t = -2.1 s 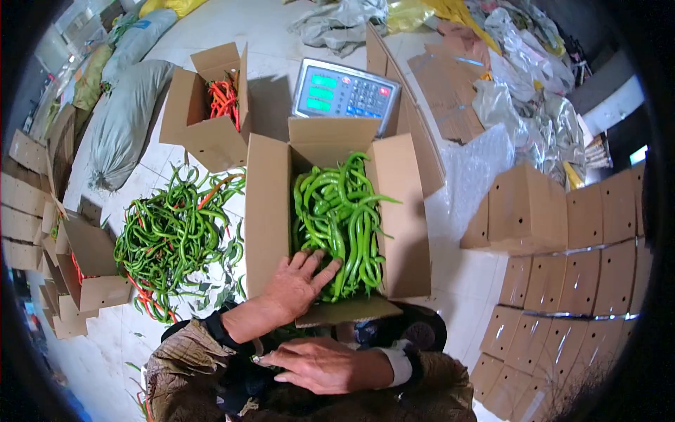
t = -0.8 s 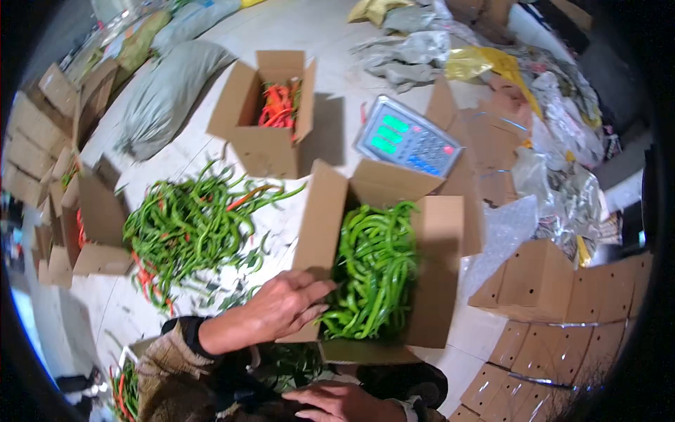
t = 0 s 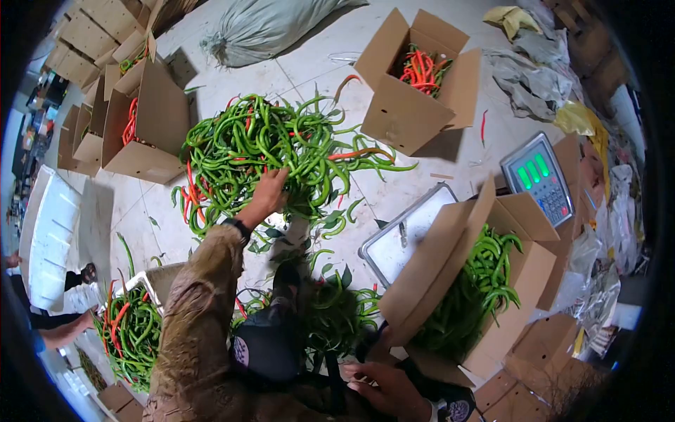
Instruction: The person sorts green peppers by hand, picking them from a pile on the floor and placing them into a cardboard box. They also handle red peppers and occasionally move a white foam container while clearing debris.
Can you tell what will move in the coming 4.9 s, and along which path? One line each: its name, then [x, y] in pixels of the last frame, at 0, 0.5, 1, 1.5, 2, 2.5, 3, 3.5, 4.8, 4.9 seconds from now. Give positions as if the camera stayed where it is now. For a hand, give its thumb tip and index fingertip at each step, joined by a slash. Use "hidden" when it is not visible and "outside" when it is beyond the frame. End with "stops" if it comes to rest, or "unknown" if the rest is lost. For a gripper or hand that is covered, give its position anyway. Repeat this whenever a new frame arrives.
bunch of curved green peppers: hidden [280, 206] [247, 237] [277, 228] [273, 248] [312, 202] [318, 205] [283, 209] [137, 250] [122, 255]
left hand: [282, 195]/[286, 170] [274, 228]/[272, 214] [253, 239]/[253, 232] [270, 235]/[268, 217] [263, 259]/[263, 242] [304, 211]/[304, 197] [310, 207]/[312, 192] [283, 218]/[281, 203] [150, 257]/[150, 247] [131, 262]/[136, 250]
right hand: [351, 384]/[347, 368] [349, 363]/[343, 349] [345, 358]/[342, 345] [343, 353]/[342, 341] [343, 354]/[342, 344] [339, 350]/[339, 338] [343, 346]/[340, 335] [344, 346]/[340, 333] [340, 374]/[334, 360] [332, 377]/[328, 364]

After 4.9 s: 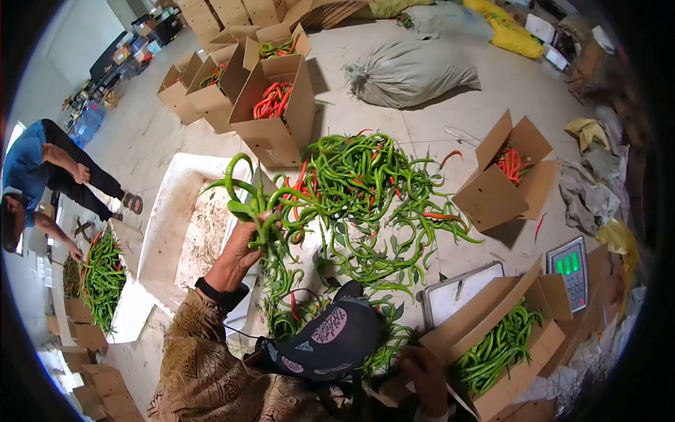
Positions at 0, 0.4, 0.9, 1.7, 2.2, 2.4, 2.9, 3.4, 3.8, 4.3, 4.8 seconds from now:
bunch of curved green peppers: [258, 204] [331, 285] [391, 378] [398, 398] [392, 394] [390, 392] [386, 393] [386, 388] [398, 400] [410, 408] [415, 411]
left hand: [268, 214]/[274, 207] [347, 316]/[369, 301] [394, 389]/[403, 372] [360, 402]/[372, 387] [254, 360]/[265, 364] [263, 361]/[270, 361] [260, 374]/[263, 352] [268, 326]/[269, 308] [260, 315]/[268, 307] [381, 394]/[401, 388] [340, 383]/[341, 371]
right hand: [404, 366]/[403, 356] [402, 382]/[407, 355] [422, 391]/[419, 372] [399, 393]/[410, 378] [395, 397]/[405, 381] [394, 395]/[400, 380] [391, 395]/[389, 384] [395, 392]/[402, 371] [394, 406]/[420, 375] [407, 411]/[417, 383] [413, 399]/[419, 389]

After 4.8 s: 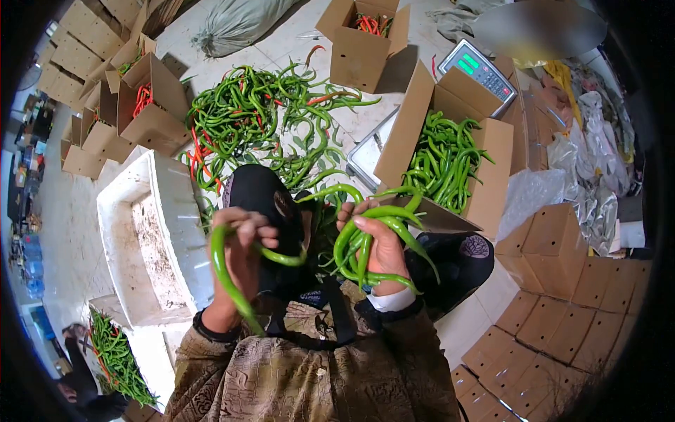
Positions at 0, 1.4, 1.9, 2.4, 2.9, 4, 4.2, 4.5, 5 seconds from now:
bunch of curved green peppers: [376, 234] [345, 219] [330, 225] [322, 224] [341, 225] [365, 221] [364, 214] [366, 213] [458, 201]
left hand: [253, 225]/[251, 216] [353, 228]/[355, 209] [338, 218]/[341, 192] [339, 232]/[329, 198] [340, 214]/[327, 188] [378, 241]/[369, 189] [373, 230]/[371, 188] [365, 199]/[372, 180] [363, 216]/[371, 184]
right hand: [359, 220]/[358, 208] [345, 233]/[362, 200] [345, 245]/[355, 204] [325, 238]/[341, 207] [374, 226]/[373, 221] [378, 202]/[374, 190] [382, 205]/[375, 193] [347, 239]/[353, 201] [470, 200]/[469, 177]

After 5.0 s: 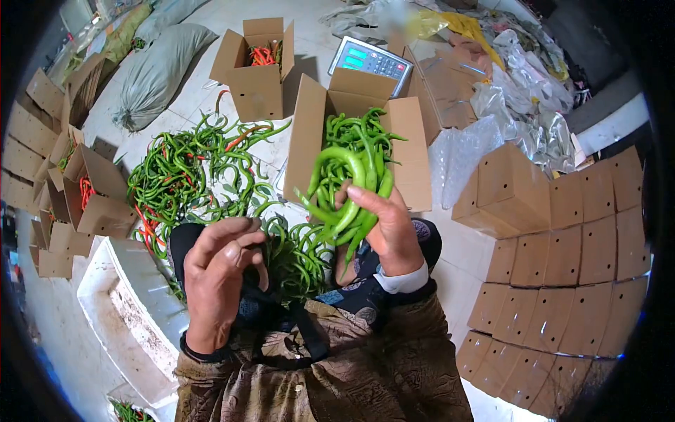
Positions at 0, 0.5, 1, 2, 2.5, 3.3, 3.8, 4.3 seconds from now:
bunch of curved green peppers: [348, 196] [366, 168] [364, 156] [363, 184] [356, 146] [327, 116] [348, 120] [348, 120]
left hand: [241, 244]/[248, 215] [353, 193]/[348, 152] [328, 166]/[328, 139] [205, 174]/[208, 168] [339, 173]/[330, 114] [340, 107]/[339, 102] [327, 86]/[322, 86] [201, 184]/[204, 183]
right hand: [352, 193]/[350, 171] [374, 152]/[369, 136] [392, 126]/[380, 119] [372, 162]/[364, 150] [362, 120]/[356, 112] [436, 138]/[425, 131] [436, 138]/[431, 135] [317, 199]/[308, 199]

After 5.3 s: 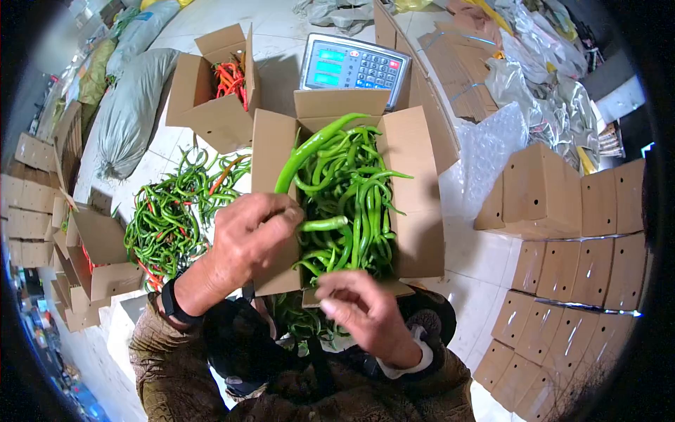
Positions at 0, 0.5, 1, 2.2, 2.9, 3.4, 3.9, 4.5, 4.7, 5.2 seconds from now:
long green pepper: [311, 146] [284, 209] hidden hidden hidden hidden hidden hidden hidden hidden
short green pepper: [323, 224] [311, 302] hidden hidden hidden hidden hidden hidden hidden hidden
bunch of long green peppers: hidden hidden hidden [255, 253] [254, 255] [248, 250] [238, 254] [229, 262] [245, 260] [253, 260]
left hand: [286, 229]/[296, 213] [273, 307]/[278, 297] [197, 296]/[188, 263] [249, 267]/[245, 264] [231, 243]/[227, 241] [213, 270]/[209, 261] [193, 273]/[188, 268] [215, 253]/[224, 249] [218, 258]/[218, 251] [214, 276]/[218, 273]
right hand: [324, 306]/[322, 283] [319, 311]/[316, 290] [339, 320]/[332, 316] [254, 259]/[256, 258] [244, 265]/[249, 263] [246, 260]/[248, 256] [241, 250]/[238, 257] [229, 283]/[229, 273] [242, 279]/[244, 273] [251, 273]/[252, 270]

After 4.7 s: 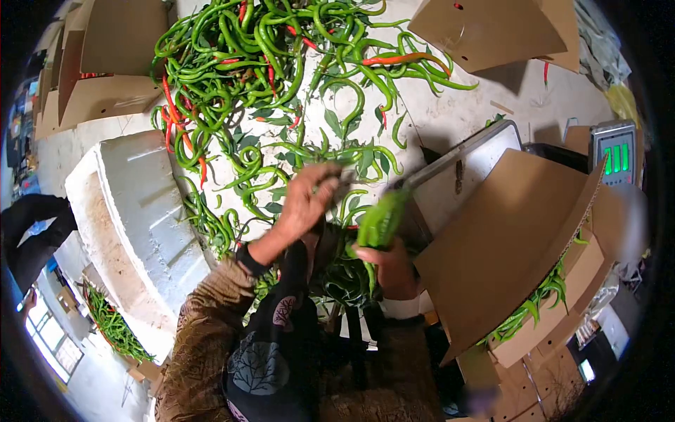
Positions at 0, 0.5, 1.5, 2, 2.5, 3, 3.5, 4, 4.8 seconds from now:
bunch of long green peppers: [380, 224] [385, 225] [397, 232] [406, 236] [386, 225] [385, 232] [394, 236] [407, 238] [407, 326]
small handful of green peppers: hidden hidden hidden hidden hidden hidden [271, 189] [252, 177] [160, 284]
left hand: [329, 181]/[336, 167] [297, 194]/[302, 188] [328, 195]/[319, 186] [332, 179]/[339, 166] [348, 254]/[345, 241] [235, 191]/[230, 178] [254, 204]/[253, 188] [243, 190]/[244, 172] [165, 298]/[167, 277]
right hand: [361, 252]/[360, 236] [372, 244]/[369, 233] [373, 254]/[372, 242] [380, 252]/[395, 230] [368, 242]/[368, 224] [363, 246]/[372, 229] [372, 248]/[373, 238] [378, 255]/[387, 237] [374, 341]/[398, 319]

